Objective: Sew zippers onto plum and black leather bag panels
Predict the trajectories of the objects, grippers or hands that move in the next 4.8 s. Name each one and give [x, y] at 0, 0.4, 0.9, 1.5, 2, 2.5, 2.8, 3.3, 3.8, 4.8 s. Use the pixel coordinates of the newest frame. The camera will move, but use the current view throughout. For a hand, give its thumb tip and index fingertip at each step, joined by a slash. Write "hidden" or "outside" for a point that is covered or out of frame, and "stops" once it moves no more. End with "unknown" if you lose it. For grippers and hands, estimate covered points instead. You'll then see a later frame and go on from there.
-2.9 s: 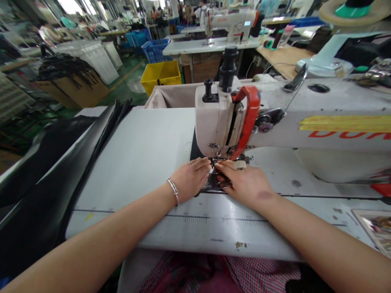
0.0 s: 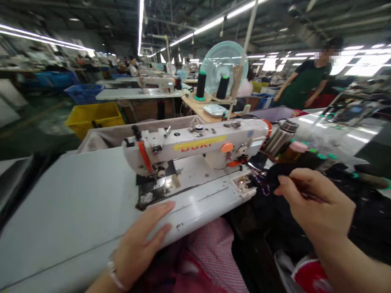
black zipper strip: hidden [170, 212] [164, 219] [175, 212] [176, 213] [174, 216] [170, 217] stops
long black leather panel: hidden hidden hidden hidden outside [63, 291] [120, 259] [153, 230] [152, 228] [150, 231]
left hand: [166, 230]/[168, 206] [163, 232]/[174, 231] [157, 240]/[155, 240] [24, 245]/[25, 242] outside outside/[56, 248] [103, 274]/[124, 240] [148, 216]/[160, 196] [148, 209]/[161, 195] [147, 204]/[160, 192]

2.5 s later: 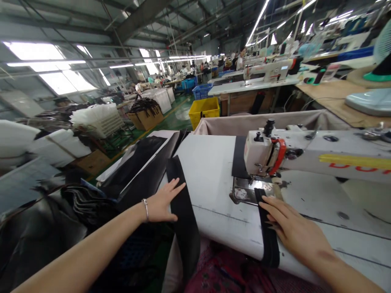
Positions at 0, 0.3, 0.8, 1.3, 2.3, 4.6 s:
black zipper strip: [269, 230] [265, 228] [265, 228] [265, 226] [262, 225] hidden
long black leather panel: [185, 218] [215, 228] [245, 227] [244, 224] [240, 225] hidden
left hand: [175, 216]/[186, 190] [203, 228]/[221, 216] [240, 208]/[258, 198] [240, 202]/[258, 197] [240, 197]/[256, 193] [165, 186]/[168, 169]
right hand: [273, 220]/[262, 204] [272, 209]/[258, 197] [266, 206]/[257, 192] stops

